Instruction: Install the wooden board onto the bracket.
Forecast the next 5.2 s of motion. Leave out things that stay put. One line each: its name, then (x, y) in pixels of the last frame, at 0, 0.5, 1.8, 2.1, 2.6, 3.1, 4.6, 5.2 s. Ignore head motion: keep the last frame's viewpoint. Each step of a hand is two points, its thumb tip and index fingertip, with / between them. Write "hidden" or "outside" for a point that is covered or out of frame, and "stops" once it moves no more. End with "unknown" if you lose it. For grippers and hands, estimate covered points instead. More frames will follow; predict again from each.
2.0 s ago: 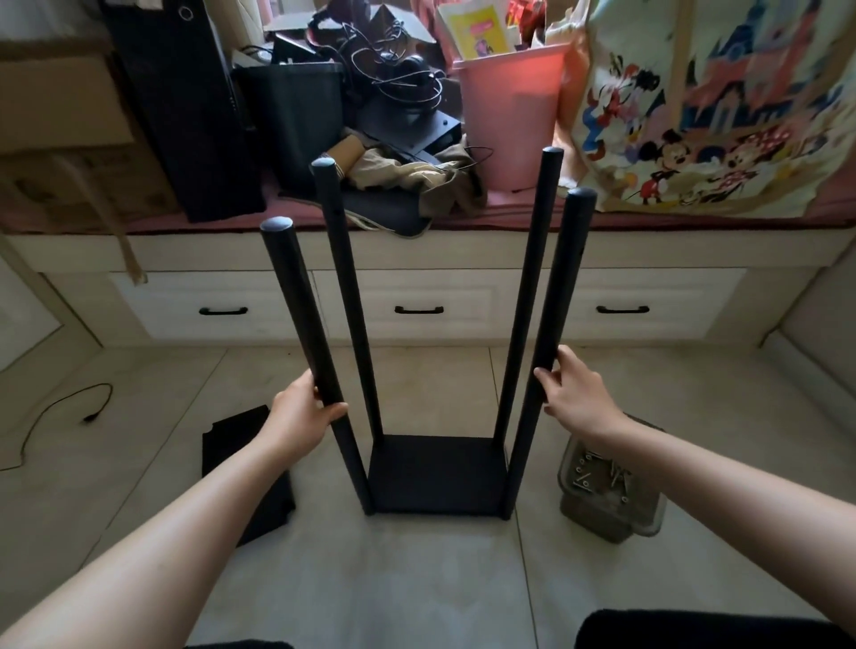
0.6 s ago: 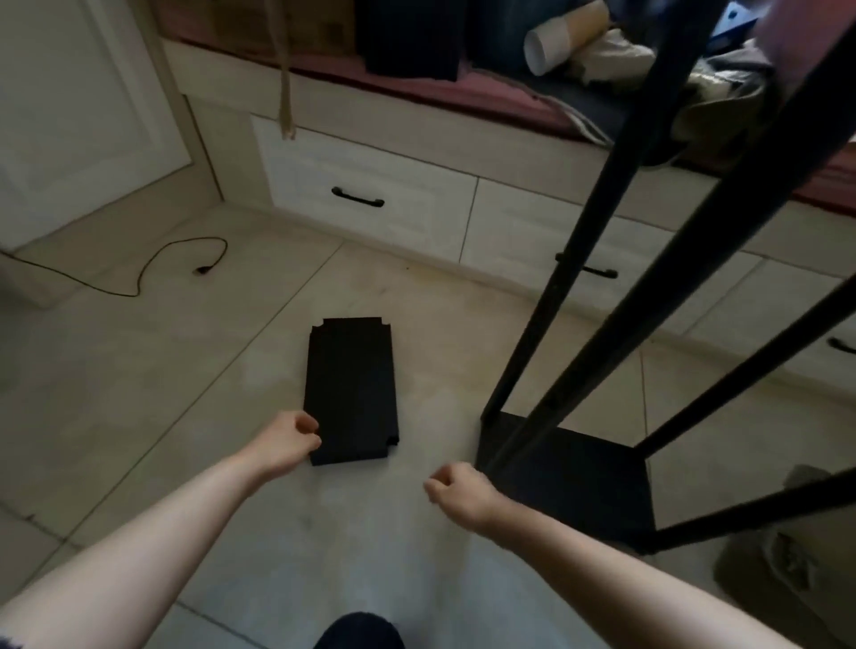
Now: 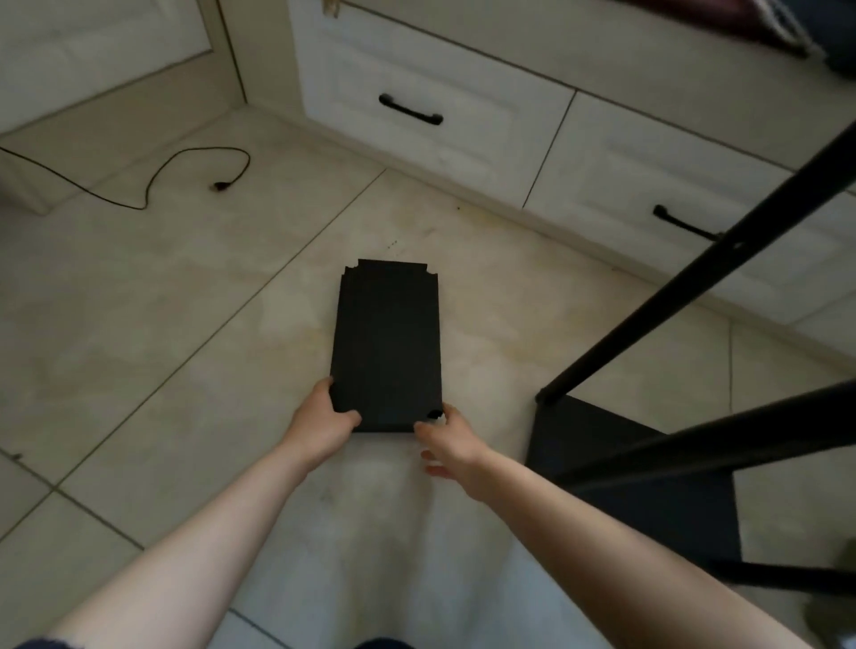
black notched wooden board: (388, 348) (402, 356) hidden hidden hidden hidden outside outside
left hand: (356, 415)/(336, 379) (358, 418)/(337, 402) unknown
right hand: (417, 423)/(427, 408) (436, 416)/(443, 419) unknown

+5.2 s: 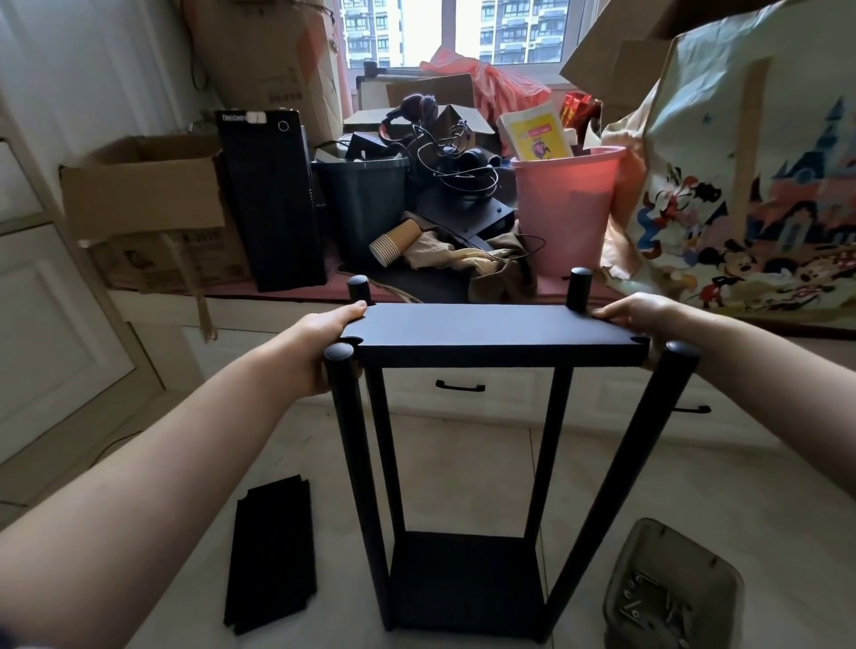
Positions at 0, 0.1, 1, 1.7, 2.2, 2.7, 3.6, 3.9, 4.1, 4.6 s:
black notched wooden board: (490, 329) (488, 332) (488, 357) (484, 393) (477, 411) (472, 403) (474, 411) (472, 425) (472, 432) (469, 441)
left hand: (370, 305)/(368, 328) (368, 307)/(370, 328) (349, 358)/(356, 361) (354, 399)/(363, 391) (353, 421)/(366, 410) (352, 421)/(356, 415) (355, 419)/(363, 411) (356, 431)/(367, 421) (356, 438)/(365, 429) (360, 444)/(368, 436)
right hand: (594, 316)/(591, 327) (594, 319)/(598, 332) (622, 351)/(614, 350) (602, 385)/(586, 377) (597, 405)/(578, 396) (586, 389)/(583, 363) (573, 393)/(552, 360) (570, 410)/(566, 374) (569, 413)/(564, 377) (569, 435)/(568, 404)

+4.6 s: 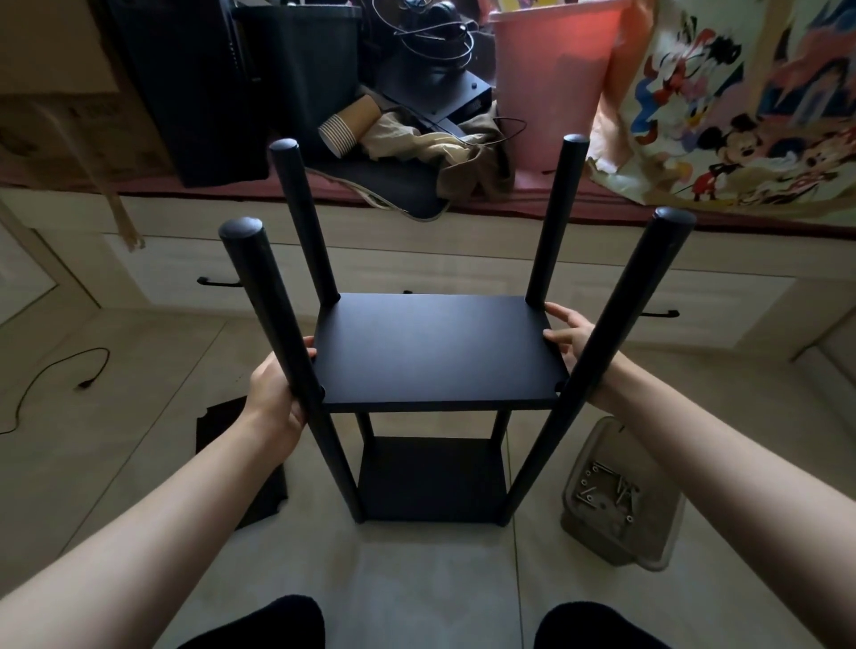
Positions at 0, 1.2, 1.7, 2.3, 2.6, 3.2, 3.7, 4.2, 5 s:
black four-post rack frame: (432, 479) (432, 479) (432, 479) (432, 479) (432, 479) (426, 468) (440, 474) (432, 515) (442, 516)
black notched wooden board: (435, 348) (436, 363) (436, 366) (437, 377) (436, 377) (431, 365) (448, 370) (451, 401) (450, 405)
left hand: (309, 354)/(317, 345) (314, 366)/(320, 351) (316, 370)/(324, 360) (322, 382)/(329, 372) (331, 374)/(340, 380) (333, 385)/(341, 393) (365, 397)/(373, 408) (373, 444)/(382, 447) (374, 462)/(388, 458)
right hand: (542, 338)/(542, 306) (550, 369)/(541, 344) (548, 368)/(539, 343) (543, 379)/(536, 355) (540, 378)/(531, 352) (558, 404)/(549, 401) (480, 427)/(480, 430) (376, 508)/(413, 458) (374, 521)/(422, 449)

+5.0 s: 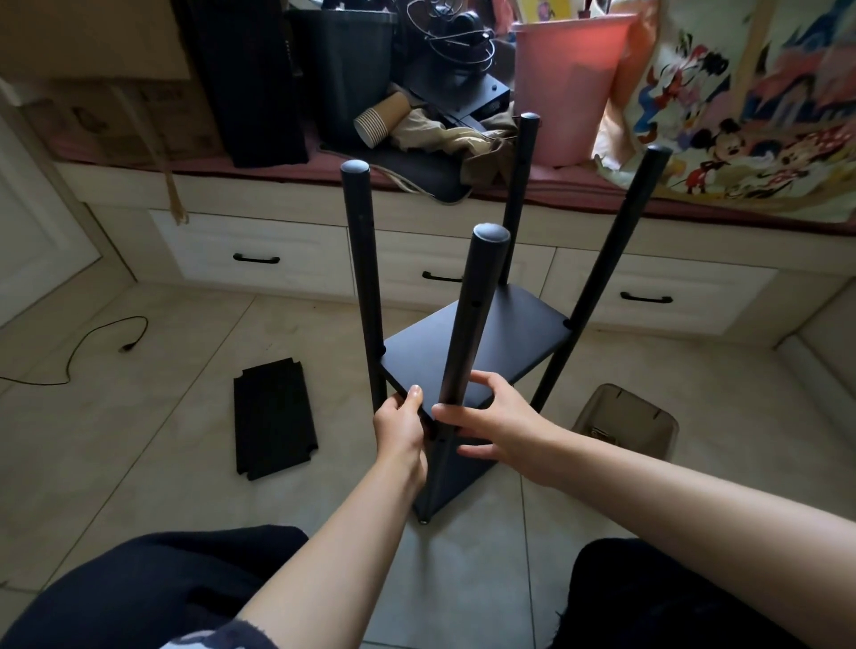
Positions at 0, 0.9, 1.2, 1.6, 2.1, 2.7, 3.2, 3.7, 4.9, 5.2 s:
black four-post rack frame: (461, 455) (461, 441) (449, 441) (451, 434) (448, 441) (449, 441) (449, 444) (441, 440) (439, 427) (444, 429)
black notched wooden board: (479, 345) (458, 327) (450, 324) (454, 323) (454, 328) (455, 326) (457, 328) (454, 323) (446, 316) (447, 319)
left hand: (415, 390)/(425, 388) (453, 386)/(454, 385) (462, 382)/(459, 380) (470, 380)/(475, 372) (464, 377)/(468, 368) (465, 380)/(471, 371) (468, 384)/(474, 374) (464, 382)/(475, 369) (465, 371)/(470, 357) (465, 371)/(465, 355)
right hand: (429, 413)/(459, 374) (476, 391)/(476, 371) (492, 386)/(483, 365) (498, 390)/(498, 374) (494, 397)/(485, 385) (487, 388)/(486, 384) (530, 346)/(526, 335) (495, 283)/(503, 267) (498, 279)/(493, 270) (556, 344)/(551, 331)

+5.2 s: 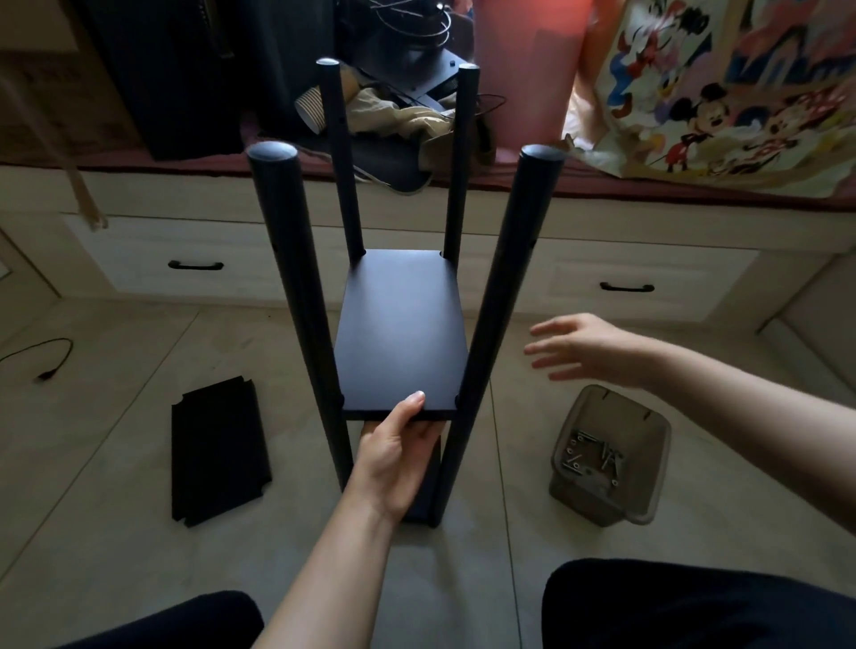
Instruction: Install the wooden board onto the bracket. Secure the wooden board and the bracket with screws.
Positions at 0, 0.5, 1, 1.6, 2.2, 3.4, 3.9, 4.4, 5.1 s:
black four-post rack frame: (408, 462) (426, 472) (431, 467) (434, 466) (436, 461) (418, 472) (406, 480) stops
translucent plastic screw tub: (610, 455) (615, 454) (565, 463) (556, 493) stops
silver screw: hidden hidden hidden hidden hidden (511, 431) (487, 433) (496, 429) (487, 435)
right hand: (535, 352)/(528, 336) (563, 480)/(567, 473) (547, 516)/(522, 506) (529, 518)/(521, 500) (515, 516)/(504, 486) (520, 443)/(512, 440) (501, 435)/(493, 440) (505, 434)/(501, 435) (488, 441)/(487, 445)

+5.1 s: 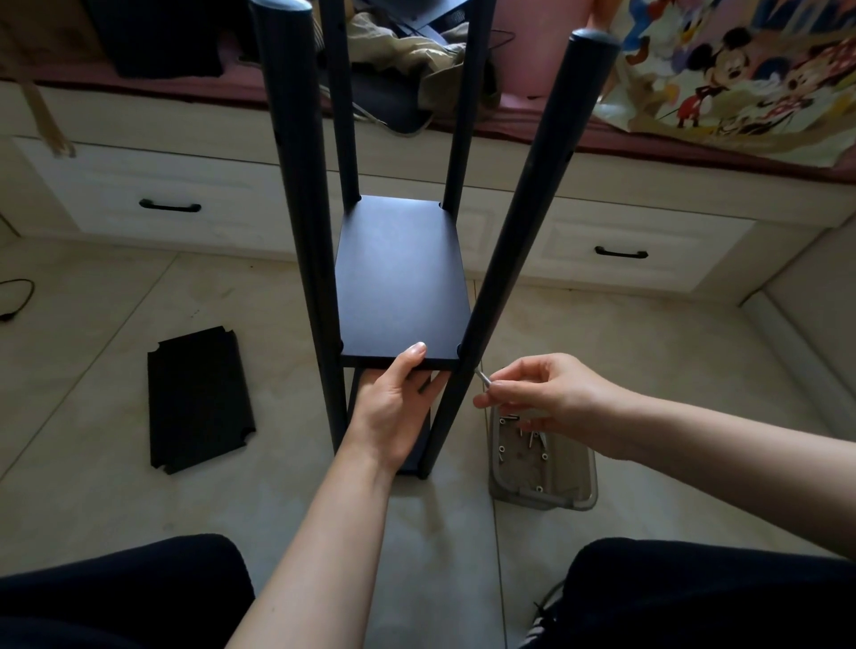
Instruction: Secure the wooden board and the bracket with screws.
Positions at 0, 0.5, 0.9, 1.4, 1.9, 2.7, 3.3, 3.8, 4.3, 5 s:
black four-post rack frame: (397, 426) (398, 426) (399, 424) (399, 424) (398, 424) (397, 424) (395, 425) (403, 422) (421, 420) (435, 413)
right hand: (485, 384)/(483, 389) (477, 376)/(478, 376) (474, 380)/(479, 376) (477, 380)/(481, 376) (480, 369)/(479, 382) (479, 368)/(478, 356) (477, 370)/(442, 326) (477, 369)/(461, 307) (545, 450)/(539, 446) (510, 456)/(501, 440)

